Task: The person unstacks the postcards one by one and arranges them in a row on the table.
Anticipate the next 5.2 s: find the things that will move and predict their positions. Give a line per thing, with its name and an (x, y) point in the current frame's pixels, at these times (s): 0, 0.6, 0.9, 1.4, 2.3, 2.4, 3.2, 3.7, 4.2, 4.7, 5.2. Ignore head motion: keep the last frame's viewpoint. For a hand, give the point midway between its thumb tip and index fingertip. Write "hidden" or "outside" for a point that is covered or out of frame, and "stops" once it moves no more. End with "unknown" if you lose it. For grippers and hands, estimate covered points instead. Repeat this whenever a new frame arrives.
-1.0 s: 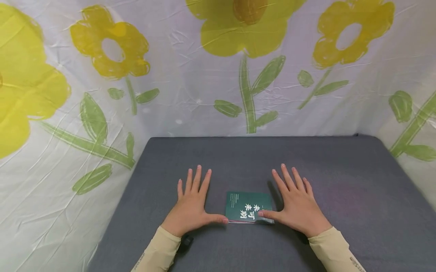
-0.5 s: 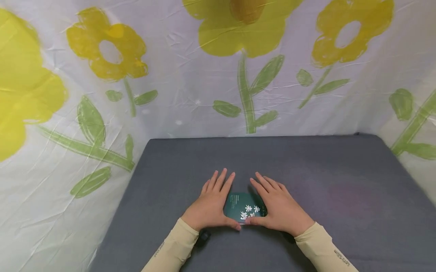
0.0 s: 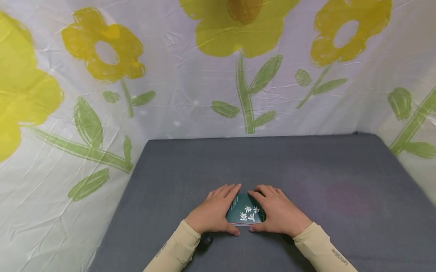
green postcard with large white calligraphy: (246, 209) (246, 210) (246, 210) (246, 212) (245, 214) (245, 214) (222, 201) (187, 180) (172, 175) (169, 175) (172, 175)
left hand: (237, 207) (236, 205) (236, 206) (236, 208) (234, 212) (234, 212) (216, 198) (185, 178) (171, 172) (169, 172) (193, 179)
right hand: (245, 209) (247, 210) (246, 210) (246, 212) (246, 213) (246, 213) (227, 199) (196, 179) (181, 174) (181, 174) (210, 178)

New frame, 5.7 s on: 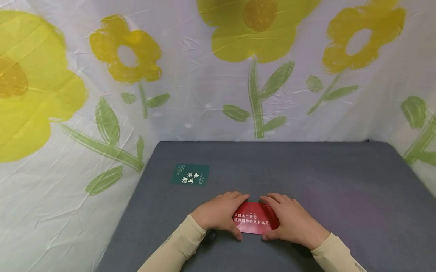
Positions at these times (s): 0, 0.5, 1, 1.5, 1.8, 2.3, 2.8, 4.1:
red postcard with white text: (256, 218) (257, 219) (256, 221) (254, 219) (247, 207) (229, 181) (227, 178) (226, 177)
left hand: (243, 215) (243, 216) (242, 216) (240, 215) (233, 204) (219, 180) (216, 176) (243, 215)
right hand: (257, 216) (260, 218) (259, 219) (257, 219) (250, 206) (234, 182) (231, 178) (254, 213)

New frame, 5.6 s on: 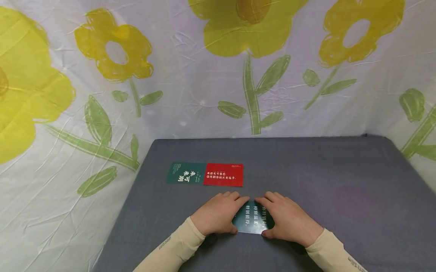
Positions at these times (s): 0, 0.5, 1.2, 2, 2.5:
green postcard with three columns of text: (253, 218) (253, 217) (263, 190) (263, 176) (263, 176)
left hand: (240, 215) (239, 213) (249, 187) (250, 174) (250, 175)
right hand: (255, 216) (256, 216) (265, 191) (266, 176) (265, 177)

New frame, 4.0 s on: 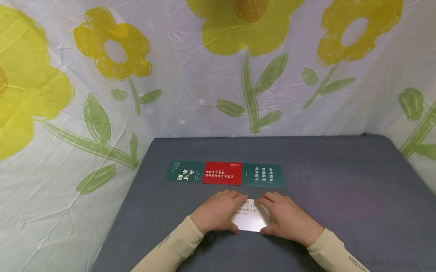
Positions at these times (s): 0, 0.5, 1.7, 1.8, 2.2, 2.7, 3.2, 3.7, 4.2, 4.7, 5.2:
pale pink postcard with red text: (253, 215) (253, 215) (252, 213) (252, 213) (264, 204) (299, 178) (306, 176) stops
left hand: (239, 214) (238, 212) (238, 211) (238, 210) (251, 201) (283, 176) (290, 173) (290, 175) (270, 190) (236, 213) (236, 212)
right hand: (254, 217) (257, 217) (257, 214) (257, 214) (268, 203) (300, 178) (307, 176) (307, 178) (273, 188) (253, 215) (255, 213)

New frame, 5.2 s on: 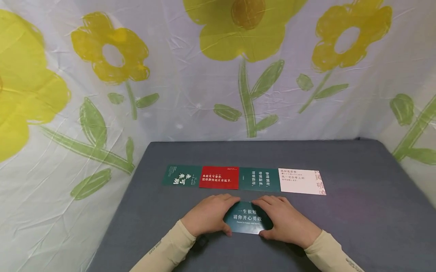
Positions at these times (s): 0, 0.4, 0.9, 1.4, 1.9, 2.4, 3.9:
teal postcard with two lines of text: (247, 217) (248, 216) (247, 214) (248, 214) (248, 215) (248, 215) (308, 189)
left hand: (233, 216) (233, 215) (233, 214) (232, 213) (232, 213) (233, 213) (291, 186)
right hand: (252, 217) (253, 217) (254, 216) (255, 215) (254, 216) (254, 215) (310, 189)

